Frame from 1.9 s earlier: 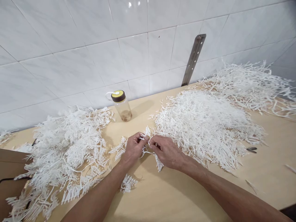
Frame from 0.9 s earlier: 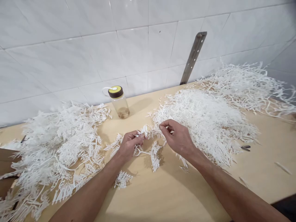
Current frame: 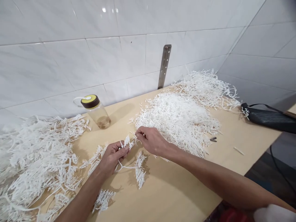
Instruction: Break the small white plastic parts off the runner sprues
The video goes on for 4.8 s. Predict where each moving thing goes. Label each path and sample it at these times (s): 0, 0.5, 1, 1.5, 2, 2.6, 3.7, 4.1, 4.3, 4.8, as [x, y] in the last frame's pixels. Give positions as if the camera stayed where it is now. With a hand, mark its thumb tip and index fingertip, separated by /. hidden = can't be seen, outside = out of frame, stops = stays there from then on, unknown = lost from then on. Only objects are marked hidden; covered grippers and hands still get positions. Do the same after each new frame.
white plastic branched runner sprue: [122, 165] [126, 171] [124, 168] [125, 166] stops
left hand: [131, 147]/[127, 154] [137, 150]/[132, 158] [135, 148]/[130, 155] [133, 146]/[130, 154] [133, 145]/[128, 154] stops
right hand: [139, 135]/[138, 140] [138, 142]/[136, 142] [136, 148]/[134, 147] [135, 143]/[136, 143] [135, 145]/[133, 147] [138, 142]/[139, 142] [135, 145]/[135, 148] [134, 146]/[136, 150] [134, 147]/[134, 148] [134, 145]/[135, 148]

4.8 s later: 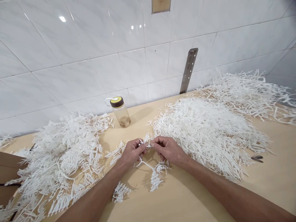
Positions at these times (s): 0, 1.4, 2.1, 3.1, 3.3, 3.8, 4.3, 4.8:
white plastic branched runner sprue: [141, 161] [142, 162] [142, 163] [143, 162] [143, 163] [143, 164] [144, 166] [145, 168]
left hand: [151, 142]/[145, 151] [150, 143]/[145, 153] [150, 144]/[145, 153] [149, 142]/[145, 151] [151, 143]/[147, 153] [151, 146]/[147, 154] [152, 148]/[148, 155] [153, 151]/[151, 152]
right hand: [152, 144]/[152, 148] [152, 145]/[150, 146] [154, 146]/[151, 145] [151, 148]/[151, 145] [151, 147]/[151, 146] [154, 147]/[153, 148] [156, 144]/[156, 143] [156, 150]/[149, 139]

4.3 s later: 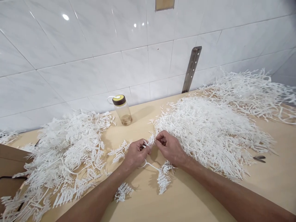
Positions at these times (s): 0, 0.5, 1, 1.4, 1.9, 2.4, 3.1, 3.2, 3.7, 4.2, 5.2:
white plastic branched runner sprue: [145, 163] [146, 164] [147, 165] [148, 169] [144, 164] [145, 167] [146, 165] [146, 164] [145, 162] [145, 163] [146, 165]
left hand: [154, 145]/[149, 153] [155, 149]/[152, 150] [153, 150]/[152, 145] [154, 154]/[156, 143] [149, 139]/[149, 143] [154, 147]/[150, 147] [152, 144]/[147, 146] [151, 144]/[147, 145] [147, 138]/[145, 144] [151, 143]/[148, 144] [150, 144]/[149, 148]
right hand: [158, 141]/[157, 141] [157, 147]/[151, 137] [152, 146]/[154, 135] [151, 147]/[152, 148] [154, 143]/[152, 143] [155, 144]/[152, 139] [154, 140]/[153, 141] [154, 140]/[153, 141] [153, 141]/[153, 143] stops

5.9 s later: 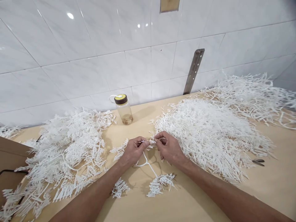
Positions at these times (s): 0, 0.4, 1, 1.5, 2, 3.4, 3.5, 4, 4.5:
right hand: [155, 140]/[155, 140] [153, 142]/[151, 142] [153, 144]/[152, 144] [154, 144]/[150, 144] [157, 144]/[156, 145] [154, 143]/[152, 145] [154, 144]/[152, 145] [155, 145]/[155, 145] [154, 138]/[154, 143]

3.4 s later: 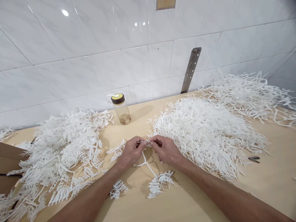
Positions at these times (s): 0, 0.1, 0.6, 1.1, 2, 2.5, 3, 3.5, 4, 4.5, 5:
left hand: [148, 142]/[146, 145] [148, 142]/[147, 145] [149, 144]/[146, 149] [145, 139]/[143, 143] [147, 140]/[144, 140] [150, 146]/[147, 145] [149, 143]/[146, 145] [147, 145]/[146, 148] [146, 147]/[141, 152] [146, 142]/[143, 147] [146, 145]/[144, 149]

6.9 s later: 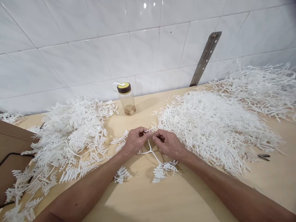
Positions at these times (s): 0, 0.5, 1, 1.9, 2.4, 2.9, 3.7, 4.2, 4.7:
white plastic branched runner sprue: [148, 152] [148, 152] [148, 150] [147, 155] [144, 151] [146, 150] [147, 147] [141, 139] [140, 133]
left hand: [154, 133]/[151, 136] [153, 132]/[150, 135] [151, 128]/[150, 136] [156, 135]/[152, 134] [144, 126]/[143, 127] [129, 130]/[128, 131] [163, 167]/[167, 172] [146, 135]/[150, 137] [144, 134]/[146, 136]
right hand: [154, 138]/[154, 141] [157, 137]/[159, 140] [154, 136]/[156, 140] [155, 133]/[154, 135] [156, 129]/[158, 134] [157, 129]/[159, 134] [156, 130]/[156, 135] [160, 126]/[156, 132] [157, 131]/[155, 132]

